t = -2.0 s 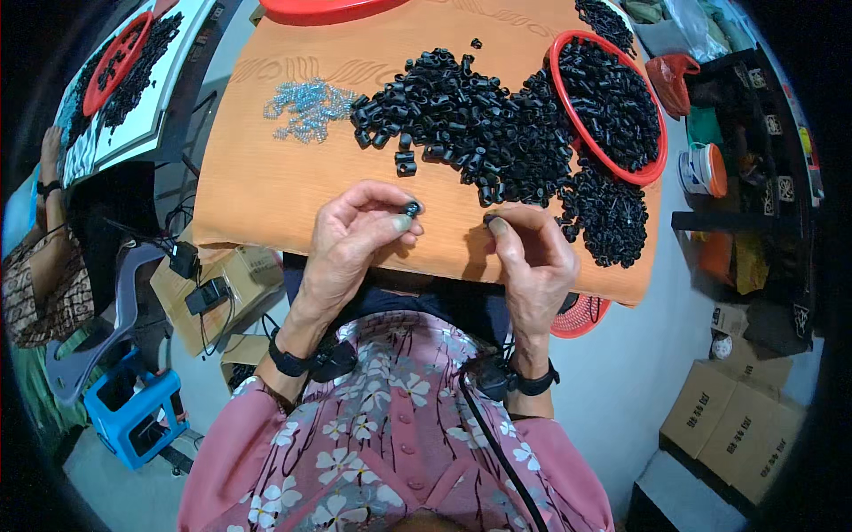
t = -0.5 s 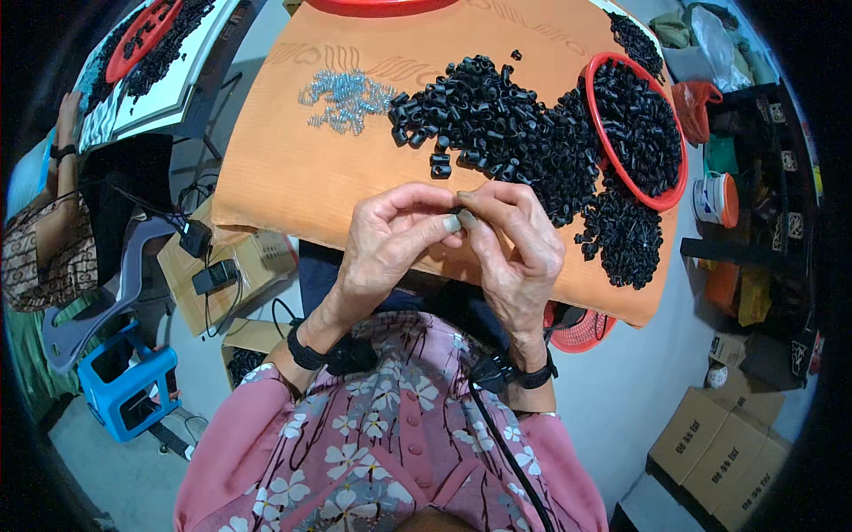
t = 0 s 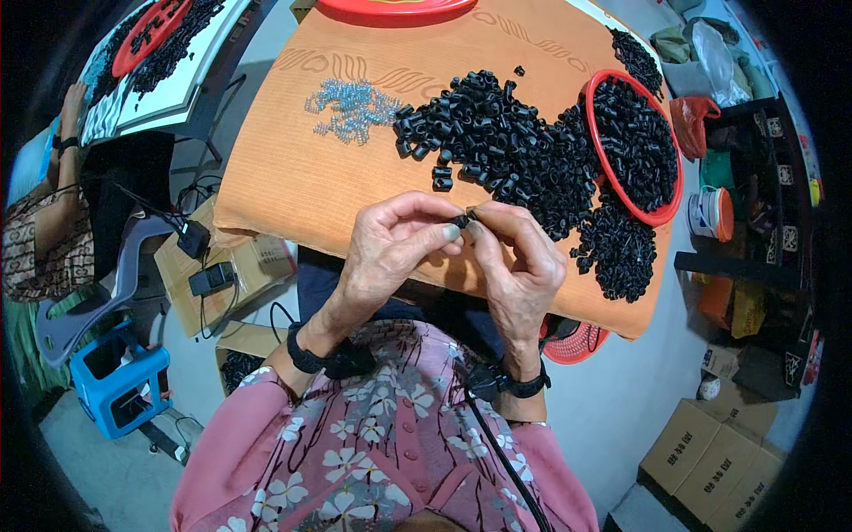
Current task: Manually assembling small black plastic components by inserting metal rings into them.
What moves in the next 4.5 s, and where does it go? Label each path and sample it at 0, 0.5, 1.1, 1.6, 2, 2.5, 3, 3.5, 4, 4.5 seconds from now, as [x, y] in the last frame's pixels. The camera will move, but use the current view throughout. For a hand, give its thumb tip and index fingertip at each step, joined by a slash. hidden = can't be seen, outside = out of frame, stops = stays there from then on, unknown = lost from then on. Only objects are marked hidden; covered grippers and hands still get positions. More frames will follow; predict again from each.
black plastic plunger: [470, 214] [471, 213] [465, 217] [460, 217] [456, 225] [461, 229] [462, 218] stops
left hand: [448, 228]/[456, 212] [445, 228]/[453, 207] [443, 229]/[447, 215] [440, 228]/[447, 216] [439, 234]/[446, 224] [443, 241]/[449, 229] [441, 228]/[450, 219] stops
right hand: [478, 228]/[484, 219] [479, 227]/[486, 215] [471, 229]/[473, 219] [468, 227]/[472, 219] [467, 234]/[467, 226] [470, 241]/[476, 232] [471, 232]/[473, 221] [471, 229]/[472, 216] [472, 234]/[471, 221] [472, 236]/[477, 223]

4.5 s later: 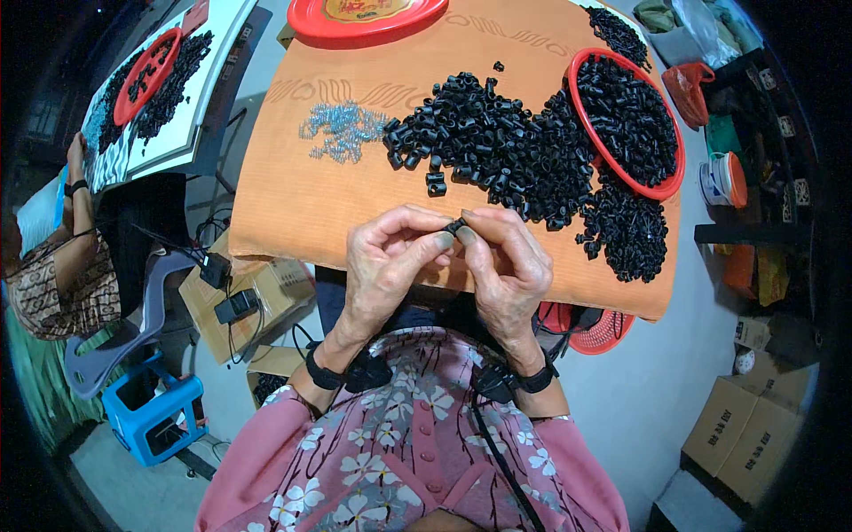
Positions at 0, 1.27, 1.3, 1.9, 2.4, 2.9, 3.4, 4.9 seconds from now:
black plastic housing: [451, 227] [438, 214] [440, 214] [446, 225] stops
left hand: [443, 238]/[448, 223] [434, 222]/[436, 217] [435, 222]/[437, 215] [436, 232]/[440, 218] [447, 240]/[448, 226] [440, 236]/[447, 224] stops
right hand: [470, 235]/[472, 221] [437, 237]/[448, 208] [438, 237]/[448, 207] [462, 236]/[460, 215] [458, 225]/[463, 229] [478, 227]/[475, 216] [468, 230]/[471, 220] [439, 246]/[460, 219]

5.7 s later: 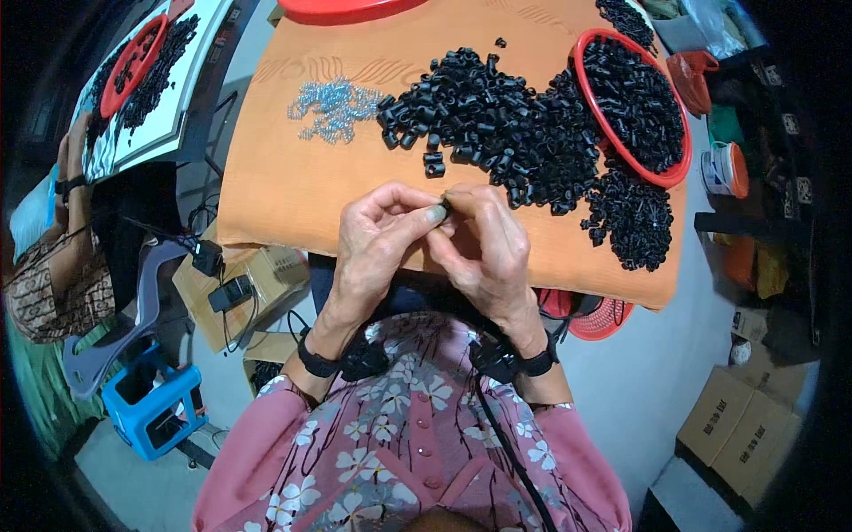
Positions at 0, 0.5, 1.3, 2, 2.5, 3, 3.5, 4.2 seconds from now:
black plastic housing: [443, 206] [575, 188] hidden hidden hidden hidden hidden hidden
black plastic plunger: [446, 202] [578, 185] hidden hidden hidden hidden hidden hidden
black plastic housing: [390, 138] [390, 138] [390, 138] [381, 166] [416, 195] [414, 196] [419, 195] [411, 193]
left hand: [437, 211]/[441, 207] [420, 212]/[429, 203] [393, 180]/[391, 165] [382, 175]/[383, 160] [408, 205]/[421, 184] [411, 204]/[417, 188] [413, 204]/[421, 187] [404, 199]/[415, 183]
right hand: [440, 224]/[456, 204] [566, 189]/[583, 185] [454, 209]/[456, 200] [481, 205]/[482, 197] [474, 189]/[476, 174] [454, 185]/[457, 169] [485, 200]/[490, 182] [468, 188]/[469, 177]

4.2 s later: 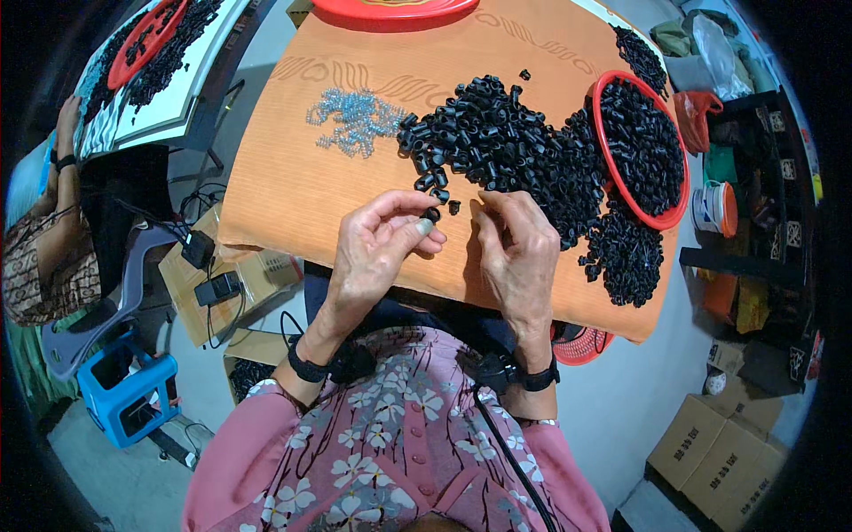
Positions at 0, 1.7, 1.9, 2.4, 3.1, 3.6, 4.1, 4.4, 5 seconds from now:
black plastic housing: [431, 215] [349, 216] [345, 215] [350, 215] [394, 220] [421, 242] [392, 221] [407, 218] [426, 225]
small metal spring: hidden hidden [386, 170] [393, 189] [405, 219] [399, 219] [393, 219] [409, 217] [427, 225]
black plastic plunger: hidden hidden hidden hidden hidden [466, 188] [466, 188] [464, 196] [460, 211]
left hand: [423, 220]/[433, 205] [341, 227]/[344, 208] [339, 225]/[344, 208] [345, 226]/[351, 208] [384, 228]/[390, 212] [415, 248]/[418, 231] [383, 227]/[392, 205] [402, 228]/[408, 208] [417, 235]/[423, 211]
right hand: [482, 215]/[485, 205] [385, 170]/[381, 151] [407, 194]/[402, 170] [390, 182]/[400, 177] [423, 218]/[420, 194] [441, 248]/[438, 232] [490, 215]/[492, 205] [472, 201]/[479, 188] [479, 209]/[482, 198]

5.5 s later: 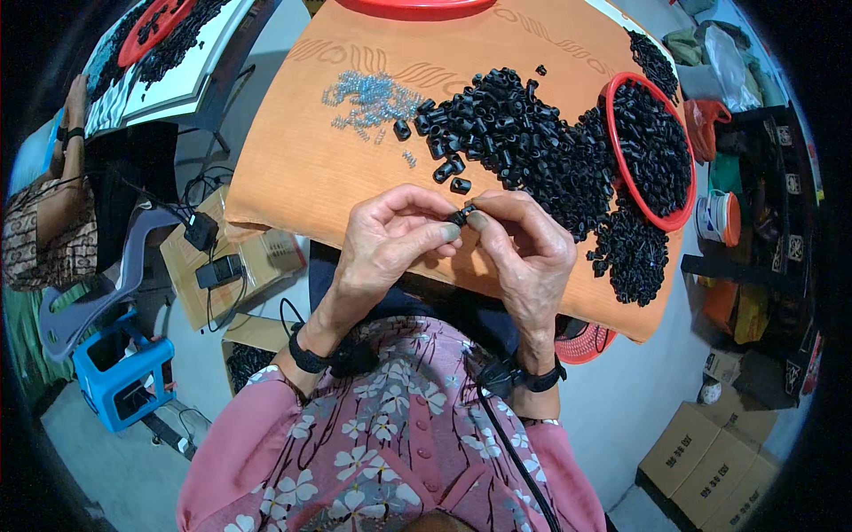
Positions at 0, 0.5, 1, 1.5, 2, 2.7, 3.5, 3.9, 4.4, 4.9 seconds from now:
black plastic housing: [461, 185] [461, 185] [461, 185] [461, 185] [461, 185] [461, 185] [434, 203] [373, 185] [401, 194] [430, 204]
small metal spring: [410, 158] [410, 158] [410, 158] [410, 158] [410, 158] [410, 158] [410, 158] [410, 158] [432, 185] [455, 201]
left hand: [445, 228]/[446, 210] [449, 227]/[453, 210] [458, 226]/[463, 214] [459, 231]/[463, 225] [461, 225]/[462, 224] [424, 200]/[426, 191] [428, 214]/[435, 189] [364, 195]/[369, 172] [408, 200]/[407, 179] [427, 218]/[438, 192]
right hand: [479, 220]/[483, 210] [477, 219]/[480, 208] [480, 226]/[486, 212] [457, 241]/[479, 216] [462, 237]/[480, 223] [584, 202]/[584, 190] [446, 211]/[456, 178] [424, 167]/[427, 150] [444, 192]/[449, 172] [471, 210]/[477, 187]

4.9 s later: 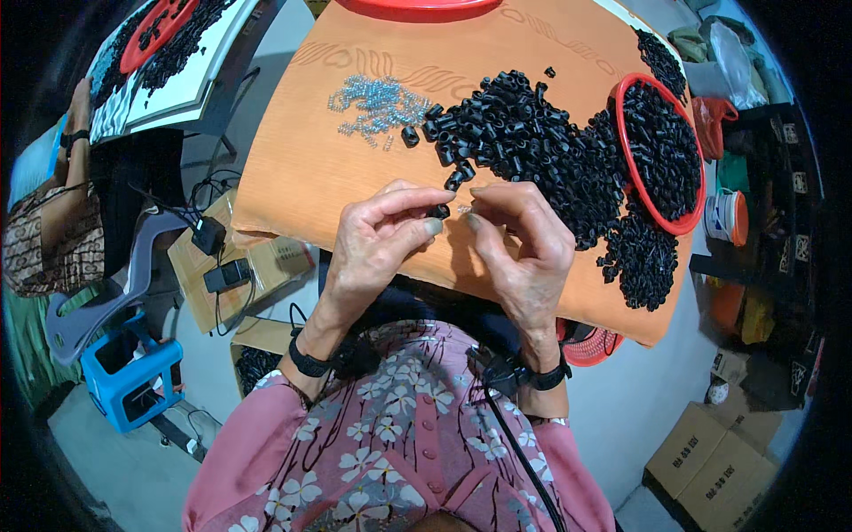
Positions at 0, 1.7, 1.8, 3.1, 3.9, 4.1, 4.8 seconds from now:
black plastic housing: [439, 211] [405, 203] [404, 204] [475, 226] [478, 228] [482, 223] [478, 232]
small metal spring: [465, 209] [406, 202] [404, 202] [478, 225] hidden hidden hidden
left hand: [436, 226]/[447, 199] [399, 213]/[399, 192] [399, 214]/[400, 194] [465, 235]/[469, 216] [470, 236]/[475, 222] [471, 232]/[475, 217] [471, 240]/[473, 232]
right hand: [481, 218]/[486, 195] [456, 232]/[457, 218] [467, 239]/[468, 225] [510, 228]/[510, 218] [496, 233]/[501, 226] [497, 228]/[500, 220] [469, 248]/[491, 231]

